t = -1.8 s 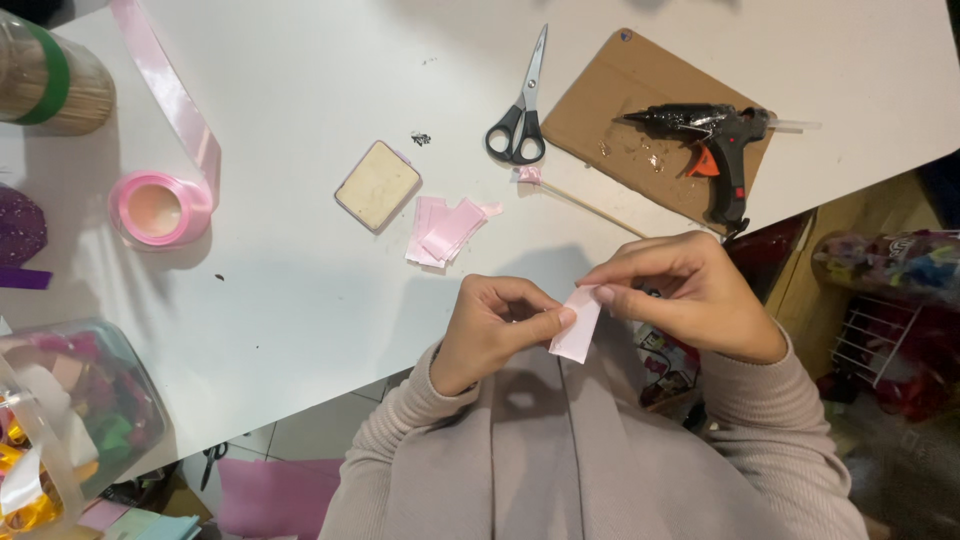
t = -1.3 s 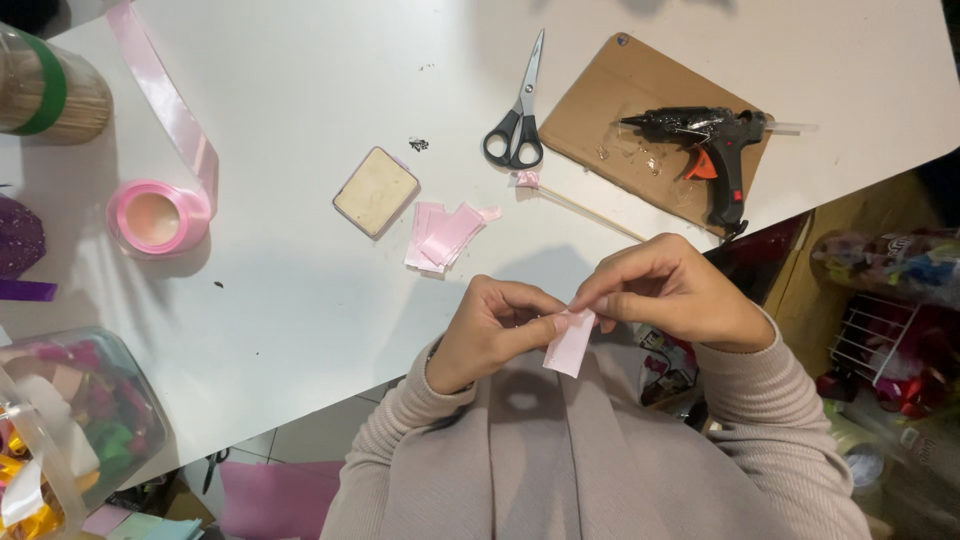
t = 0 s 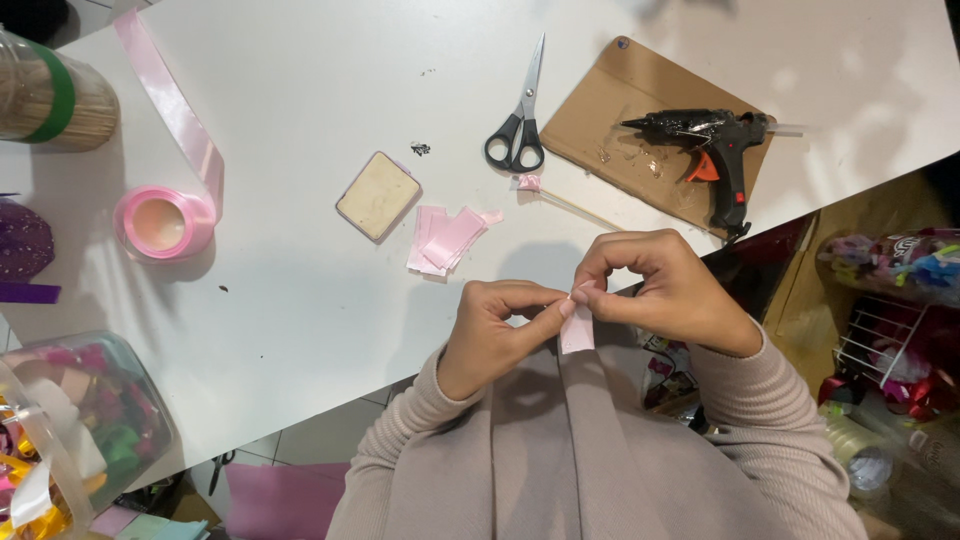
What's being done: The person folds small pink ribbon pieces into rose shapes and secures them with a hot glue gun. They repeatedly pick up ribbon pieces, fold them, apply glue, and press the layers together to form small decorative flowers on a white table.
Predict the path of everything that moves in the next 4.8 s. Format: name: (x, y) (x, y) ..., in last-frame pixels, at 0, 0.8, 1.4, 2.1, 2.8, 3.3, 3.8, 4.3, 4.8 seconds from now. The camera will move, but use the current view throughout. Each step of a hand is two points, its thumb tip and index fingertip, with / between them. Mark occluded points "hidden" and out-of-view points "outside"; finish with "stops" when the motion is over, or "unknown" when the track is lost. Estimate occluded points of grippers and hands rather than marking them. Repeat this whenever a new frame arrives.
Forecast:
small pink ribbon piece: (578, 322) (556, 281) (552, 270) (540, 279) (549, 293) (551, 284) stops
left hand: (569, 306)/(578, 300) (548, 286)/(552, 300) (558, 288)/(562, 300) (558, 288)/(553, 286) (530, 291)/(530, 295) stops
right hand: (575, 297)/(584, 298) (601, 300)/(575, 308) (580, 280)/(596, 278) (562, 284)/(569, 259) (572, 292)/(576, 294) (566, 290)/(566, 288) (569, 286)/(571, 289) (568, 288)/(570, 284) (572, 288)/(579, 294)

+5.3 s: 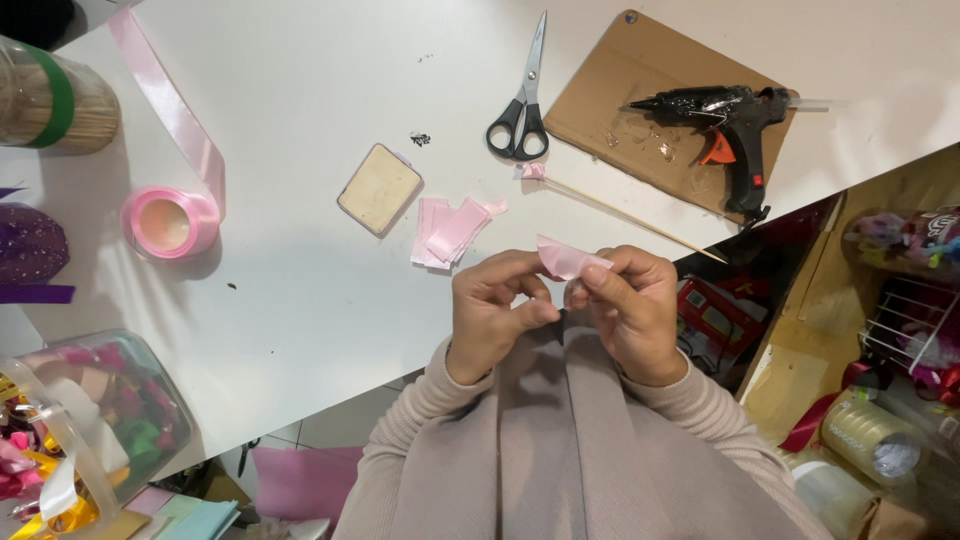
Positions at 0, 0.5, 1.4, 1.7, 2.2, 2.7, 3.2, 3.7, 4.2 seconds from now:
small pink ribbon piece: (569, 261) (549, 261) (548, 256) (560, 261) (571, 269) (571, 269) (567, 261) (561, 257) (560, 258)
black hot glue gun: (730, 116) (730, 116) (725, 149) (752, 207) (708, 291) (704, 284) (715, 287) (697, 293) (702, 278)
left hand: (565, 307)/(552, 262) (552, 276)/(545, 270) (540, 260)/(540, 251) (551, 265)/(551, 258) (565, 269)/(565, 262) (563, 270)/(566, 264) (559, 267)/(560, 265) (552, 263)/(554, 264) (551, 262)/(553, 262)
right hand: (587, 267)/(590, 284) (572, 282)/(573, 271) (714, 184)/(744, 171) (725, 229)/(730, 210) (679, 316)/(688, 285) (676, 308)/(692, 289) (689, 313)/(694, 270) (680, 319)/(686, 304) (683, 306)/(687, 288)

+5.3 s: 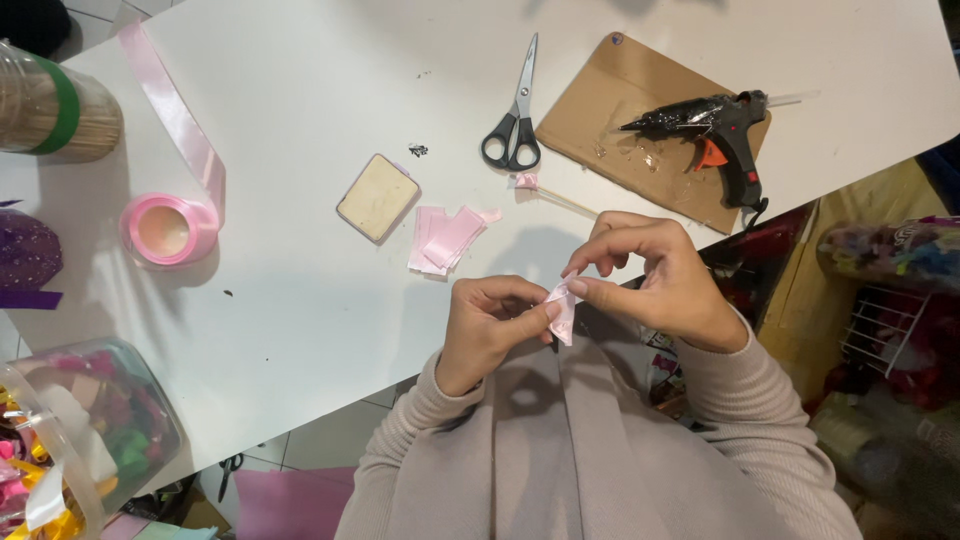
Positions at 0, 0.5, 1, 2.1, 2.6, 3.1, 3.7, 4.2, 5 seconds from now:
small pink ribbon piece: (562, 312) (553, 316) (546, 319) (546, 318) (538, 285) (547, 273) (550, 255) (553, 257) (558, 261)
left hand: (559, 308)/(556, 303) (548, 298)/(553, 297) (544, 294)/(548, 292) (551, 305)/(554, 307) (528, 272)/(536, 278) (534, 279)/(541, 270) (542, 268)/(545, 256) (546, 265)/(549, 260) (559, 275)/(552, 274)
right hand: (566, 290)/(567, 275) (562, 285)/(562, 283) (560, 298)/(556, 297) (556, 302)/(561, 302) (580, 289)/(567, 301) (556, 279)/(563, 297) (562, 276)/(568, 271) (551, 264)/(569, 236) (589, 270)/(574, 251)

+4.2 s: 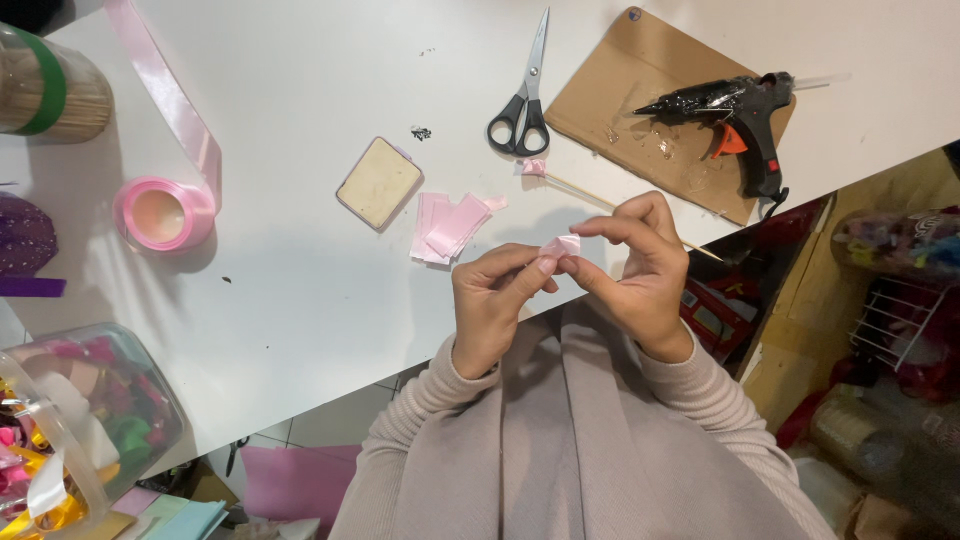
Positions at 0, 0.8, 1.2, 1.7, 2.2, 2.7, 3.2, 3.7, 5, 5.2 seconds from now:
small pink ribbon piece: (561, 249) (566, 254) (560, 235) (557, 223) (558, 226) (558, 226) (631, 189) (565, 250) (543, 218) (532, 216)
left hand: (554, 258)/(557, 252) (568, 268)/(560, 267) (566, 259)/(552, 244) (558, 239)/(551, 245) (559, 245)/(556, 245) (553, 236)/(550, 238) (343, 234)/(315, 235) (566, 249)/(566, 245) (536, 229)/(531, 224) (532, 226)/(526, 227)
right hand: (559, 257)/(579, 227) (600, 264)/(583, 243) (573, 234)/(578, 231) (573, 224)/(576, 214) (576, 217)/(577, 212) (567, 238)/(573, 219) (629, 195)/(639, 197) (617, 223)/(606, 250) (694, 148)/(691, 149) (751, 131)/(773, 128)

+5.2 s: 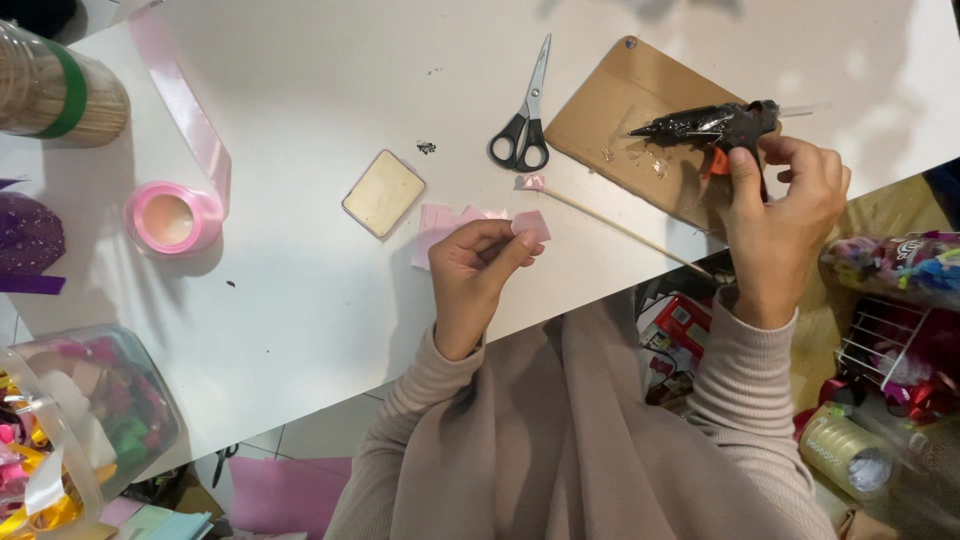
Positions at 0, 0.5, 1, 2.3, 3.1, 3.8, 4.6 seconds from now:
small pink ribbon piece: (531, 226) (542, 239) (568, 236) (552, 235) (561, 240) (563, 247) (566, 248)
black hot glue gun: (725, 129) (729, 129) (729, 129) (747, 217) (691, 252) (690, 240) (707, 213)
left hand: (531, 236)/(525, 236) (547, 251)/(531, 237) (564, 268)/(545, 221) (545, 243)/(543, 232) (558, 249)/(557, 241) (565, 252)/(564, 243) (561, 255)/(563, 246)
right hand: (740, 152)/(760, 149) (612, 224)/(633, 183) (574, 229)/(575, 231) (730, 255)/(753, 252) (684, 290)/(687, 255) (684, 277)/(701, 252) (695, 250)/(709, 242)

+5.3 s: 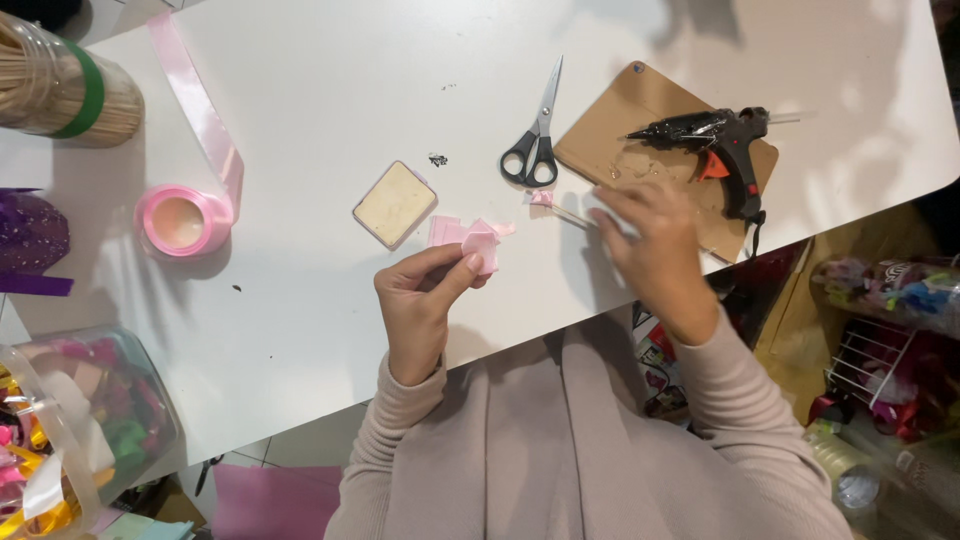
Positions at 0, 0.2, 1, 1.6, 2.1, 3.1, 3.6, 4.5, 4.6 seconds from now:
small pink ribbon piece: (480, 252) (481, 257) (570, 314) (574, 324) (572, 327) (573, 330) (572, 329) (562, 356) (562, 355)
pink ribbon rose on a wooden skewer: (573, 216) (545, 203) (625, 328) (591, 323) (586, 316) (588, 320) (585, 321) (575, 349) (575, 346)
left hand: (483, 259)/(471, 246) (481, 262)/(472, 250) (566, 319)/(561, 302) (576, 331)/(574, 311) (577, 335)/(576, 311) (584, 340)/(578, 309) (579, 334)/(569, 311) (574, 351)/(571, 338) (572, 347)/(569, 337)
right hand: (593, 211)/(592, 196) (551, 210)/(550, 203) (605, 325)/(594, 295) (588, 327)/(581, 318) (585, 323)/(578, 316) (593, 329)/(589, 317) (589, 331)/(592, 319) (565, 353)/(575, 355) (563, 354)/(575, 353)

